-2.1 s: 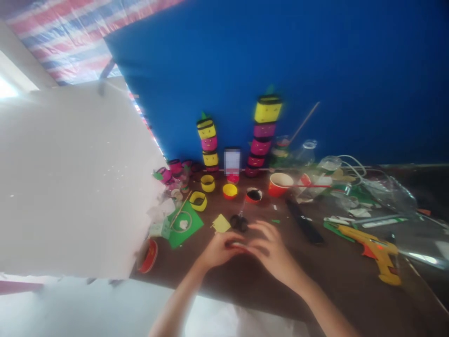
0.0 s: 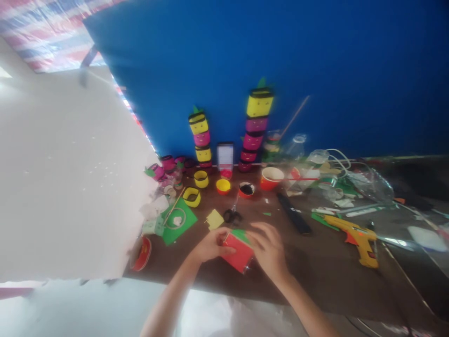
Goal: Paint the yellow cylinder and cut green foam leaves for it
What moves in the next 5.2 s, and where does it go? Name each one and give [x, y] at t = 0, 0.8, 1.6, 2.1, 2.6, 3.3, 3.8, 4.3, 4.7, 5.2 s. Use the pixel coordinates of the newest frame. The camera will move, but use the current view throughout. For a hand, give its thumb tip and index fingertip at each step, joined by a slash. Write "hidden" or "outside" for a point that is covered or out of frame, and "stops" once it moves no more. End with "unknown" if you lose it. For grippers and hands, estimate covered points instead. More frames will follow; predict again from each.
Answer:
clear packet of red and green paper: [237, 253] [252, 252] [266, 268] [261, 237] [256, 240] [264, 240] [267, 240] [258, 237] [254, 235] [254, 235]
small green sheet: [241, 237] [259, 242] [296, 249] [300, 249] [262, 236] [266, 234] [268, 235] [260, 233] stops
clear ballpoint pen: hidden hidden hidden hidden hidden hidden hidden [401, 283] [311, 245] [274, 222]
left hand: [238, 254]/[237, 238] [248, 236]/[252, 228] [271, 280]/[271, 255] [249, 226]/[253, 216] [247, 249]/[253, 236] [260, 249]/[261, 238] [262, 252]/[262, 241] [255, 247]/[255, 238] [260, 261]/[262, 248] [263, 264]/[265, 244]
right hand: [250, 234]/[246, 234] [267, 257]/[260, 255] [310, 253]/[309, 252] [316, 255]/[315, 254] [264, 255]/[254, 251] [387, 242]/[392, 255] unknown

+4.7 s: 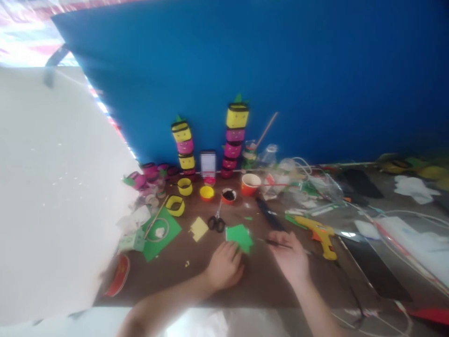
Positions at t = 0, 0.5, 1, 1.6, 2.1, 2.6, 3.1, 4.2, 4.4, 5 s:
clear ballpoint pen: [284, 246] [254, 228] [262, 240] [261, 238] [267, 238] [260, 241] [258, 235] [258, 218] stops
white marker with green tip: [322, 211] [322, 211] [322, 211] [322, 211] [322, 211] [322, 211] [322, 211] hidden hidden [257, 233]
left hand: [242, 266]/[243, 252] [245, 268]/[246, 248] [245, 271]/[240, 247] [242, 271]/[236, 248] [241, 271]/[236, 248] [241, 271]/[235, 247] stops
right hand: [291, 232]/[278, 241] [245, 217]/[241, 220] [239, 228]/[237, 229] [234, 231]/[246, 243] [240, 225]/[240, 235] [238, 225]/[238, 224] [243, 222]/[241, 218] [335, 195]/[326, 202] [337, 197]/[343, 208] [237, 223]/[242, 233]

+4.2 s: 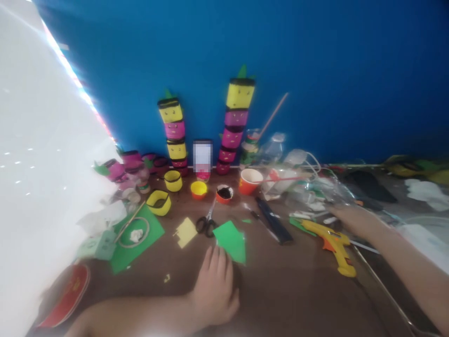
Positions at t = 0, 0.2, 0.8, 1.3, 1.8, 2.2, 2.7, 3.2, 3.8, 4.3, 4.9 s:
white marker with green tip: hidden hidden [255, 238] [260, 245] [259, 247] [256, 246] [255, 247] [259, 247] [261, 247] [261, 244] [260, 242]
right hand: [352, 194]/[341, 204] [356, 198]/[363, 211] [234, 224]/[239, 238] [231, 234]/[243, 248] [230, 236]/[241, 250] [227, 234]/[237, 248] [224, 233]/[234, 246] [229, 232]/[237, 245] [232, 233]/[241, 246] [232, 230]/[241, 243] [231, 226]/[240, 238]

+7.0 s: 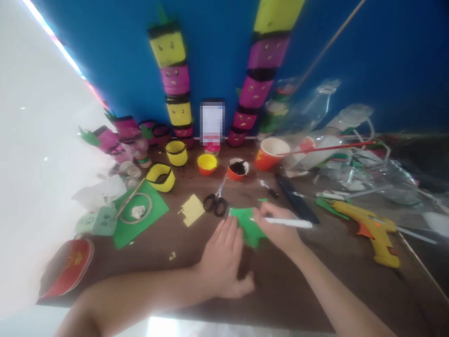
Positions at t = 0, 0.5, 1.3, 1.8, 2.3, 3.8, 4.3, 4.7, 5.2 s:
left hand: [251, 274]/[243, 229] [251, 274]/[251, 235] stops

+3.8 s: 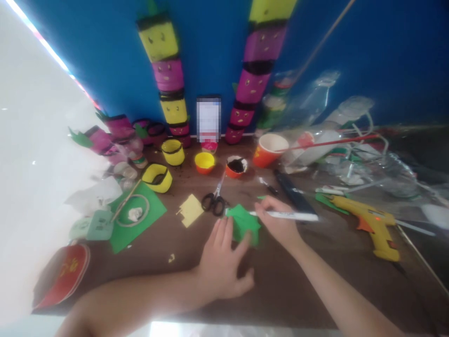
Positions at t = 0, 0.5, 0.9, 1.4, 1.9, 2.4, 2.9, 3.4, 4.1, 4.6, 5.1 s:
white marker with green tip: [284, 215] [285, 214] [285, 214] [284, 213] [298, 211] [286, 213] [283, 220] [283, 219] [283, 219] [285, 217] [287, 219]
left hand: [251, 271]/[251, 233] [251, 271]/[251, 233] [251, 272]/[251, 233] [250, 271]/[250, 234] [255, 283]/[254, 251] [255, 281]/[252, 240] [255, 280]/[250, 242] [255, 281]/[251, 243] [255, 281]/[251, 242] [254, 281]/[251, 242] [255, 280]/[253, 245]
right hand: [256, 203]/[264, 215] [258, 204]/[267, 216] [258, 207]/[269, 218] [258, 210]/[271, 220] [282, 192]/[269, 209] [259, 199]/[258, 202] [253, 210]/[264, 228] [255, 207]/[266, 225] [254, 206]/[266, 224] [258, 202]/[263, 218] [265, 199]/[263, 201]

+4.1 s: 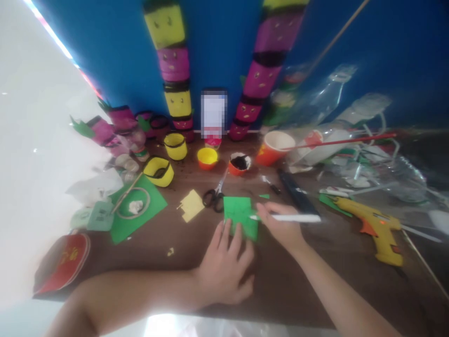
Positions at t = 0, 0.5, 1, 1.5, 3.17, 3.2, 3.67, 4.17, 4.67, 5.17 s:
small green sheet: [239, 215] [238, 215] [239, 215] [243, 216] [240, 213] [240, 213] [240, 213] [240, 213] [242, 211] [209, 178]
white marker with green tip: [286, 218] [288, 216] [291, 218] [272, 225] outside outside [390, 239] [346, 245] stops
right hand: [257, 204]/[267, 223] [261, 200]/[265, 217] [268, 197]/[266, 199] [251, 211]/[253, 218] [412, 196]/[398, 190] [428, 199]/[409, 192] [368, 226]/[361, 221] [335, 248]/[330, 236] [312, 236]/[304, 228] [235, 208]/[231, 212]

